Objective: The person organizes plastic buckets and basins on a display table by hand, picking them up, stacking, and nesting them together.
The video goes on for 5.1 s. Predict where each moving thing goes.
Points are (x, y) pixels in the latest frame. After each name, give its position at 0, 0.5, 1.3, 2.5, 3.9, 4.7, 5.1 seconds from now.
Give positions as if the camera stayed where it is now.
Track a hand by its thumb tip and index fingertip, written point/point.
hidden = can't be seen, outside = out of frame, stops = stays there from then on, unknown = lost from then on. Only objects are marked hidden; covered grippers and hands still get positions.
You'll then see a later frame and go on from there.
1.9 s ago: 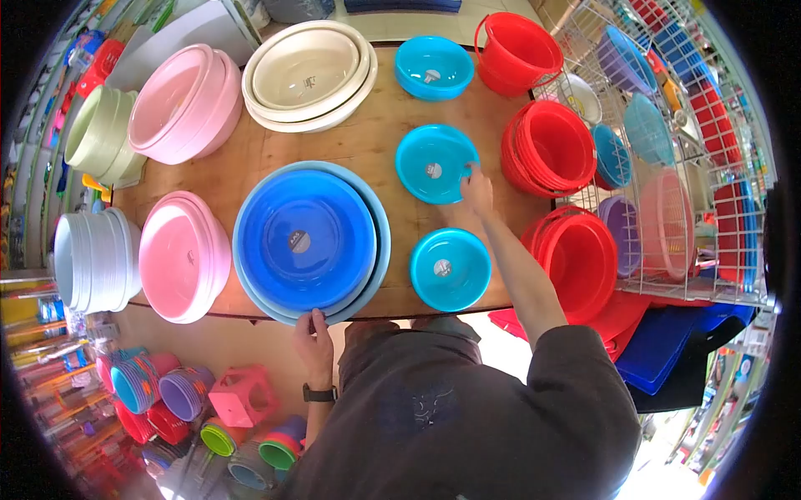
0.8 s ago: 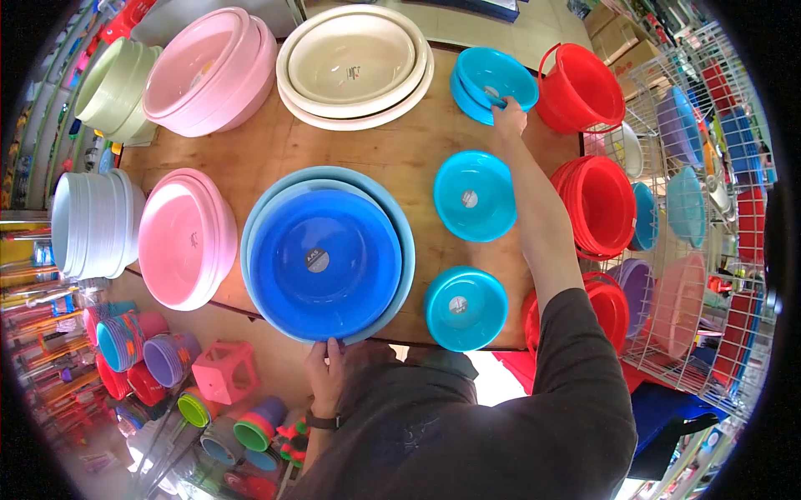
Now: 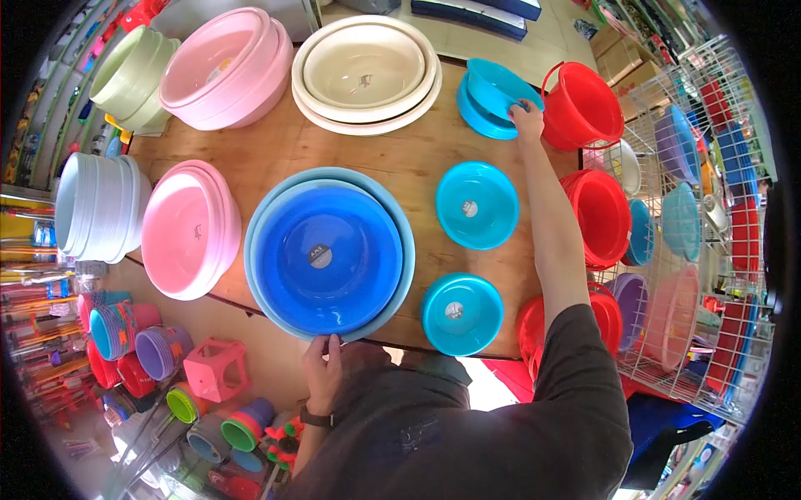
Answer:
small turquoise plastic basin: (503, 91) (501, 170) (478, 202) (480, 204) hidden hidden hidden
small turquoise plastic basin: (483, 116) (483, 116) (483, 116) (479, 100) (482, 192) (477, 204) (477, 204)
left hand: (334, 338)/(337, 340) (337, 331)/(340, 333) (339, 335)/(344, 337) (331, 337)/(333, 335) (349, 337)/(350, 335) (358, 332)/(360, 333) (340, 337)/(340, 334)
right hand: (513, 105)/(517, 103) (513, 213)/(513, 211) (491, 241)/(498, 231) (488, 129)/(495, 122) (501, 226)/(506, 225) (506, 197)/(516, 187) (493, 133)/(506, 121)

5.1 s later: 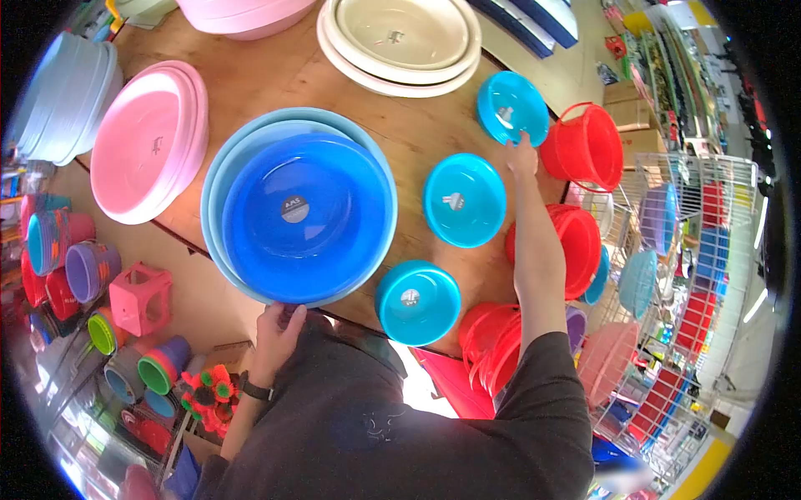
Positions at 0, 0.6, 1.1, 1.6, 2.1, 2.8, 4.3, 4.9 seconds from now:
small turquoise plastic basin: (513, 109) (517, 108) (563, 111) (485, 207) (467, 203) (465, 200) (465, 200) hidden
small turquoise plastic basin: hidden hidden (513, 112) (513, 112) (513, 112) (513, 112) (539, 152) (476, 203)
left hand: (301, 309)/(300, 304) (297, 306)/(295, 300) (301, 303)/(301, 308) (308, 303)/(316, 307) (311, 304)/(321, 309) (281, 308)/(294, 311) (302, 307)/(311, 310) (314, 308)/(326, 313)
right hand: (505, 140)/(521, 133) (509, 131)/(516, 131) (560, 151)/(554, 147) (494, 250)/(496, 251) (473, 249)/(481, 243) (502, 142)/(515, 140) (541, 196)/(536, 193) (479, 240)/(480, 236)

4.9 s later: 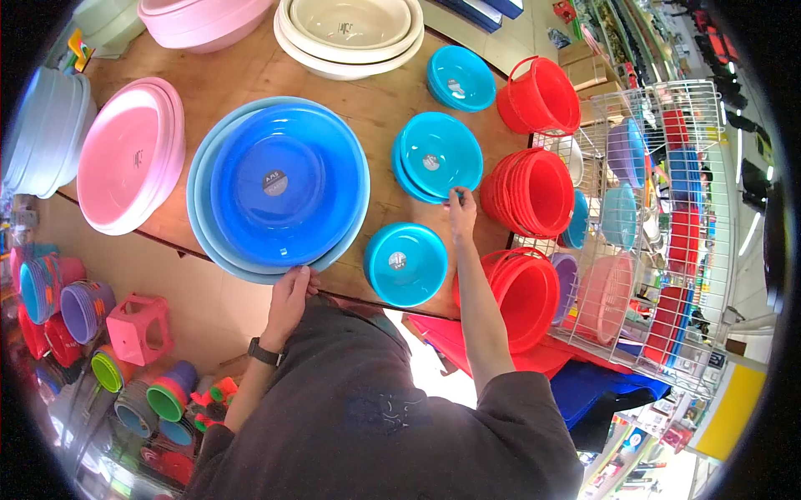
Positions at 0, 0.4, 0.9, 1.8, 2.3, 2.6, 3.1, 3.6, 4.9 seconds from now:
small turquoise plastic basin: (461, 79) (461, 79) (461, 79) (458, 70) (513, 71) (462, 142) (440, 158) (431, 158) (431, 158)
left hand: (304, 269)/(316, 276) (301, 268)/(314, 274) (295, 261)/(303, 273) (293, 265)/(296, 269) (295, 264)/(301, 274) (294, 263)/(308, 271) (294, 262)/(310, 270) (296, 261)/(310, 269) (272, 264)/(289, 278)
right hand: (451, 191)/(452, 189) (453, 193)/(459, 185) (467, 115)/(475, 112) (456, 98)/(463, 95) (516, 110)/(510, 109) (471, 189)/(471, 189) (451, 199)/(454, 196) (445, 206)/(458, 195) (452, 102)/(461, 98)

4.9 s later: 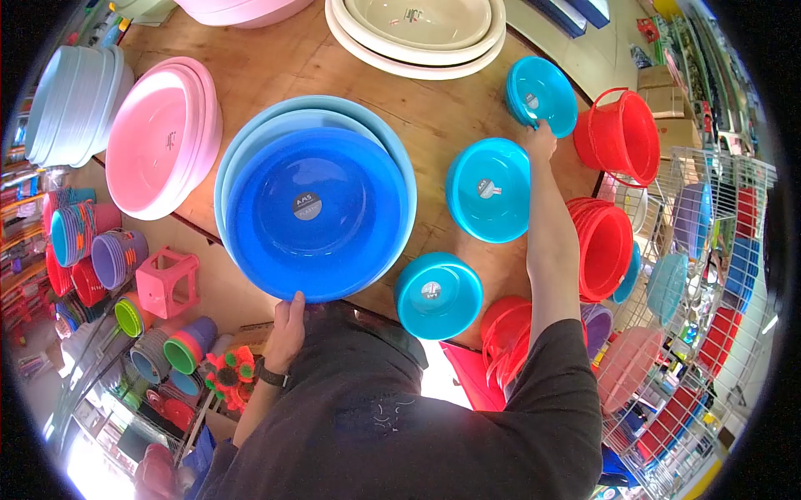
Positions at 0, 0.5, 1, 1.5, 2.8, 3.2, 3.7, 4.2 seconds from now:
small turquoise plastic basin: (543, 96) (566, 90) (538, 186) (496, 197) (493, 191) stops
small turquoise plastic basin: hidden (545, 109) (545, 109) (545, 109) (541, 96) (549, 90) (567, 91) (549, 107)
left hand: (294, 292)/(312, 304) (305, 294)/(325, 304) (307, 293)/(331, 301) (313, 295)/(335, 304) (326, 340)/(323, 336) (421, 444)/(367, 465) (420, 498)/(396, 493) outside
right hand: (526, 124)/(536, 121) (565, 119)/(571, 119) (517, 237)/(533, 235) (481, 248)/(515, 236) (524, 121)/(534, 118) (546, 118)/(556, 116) (568, 116)/(577, 113) (546, 140)/(556, 137)

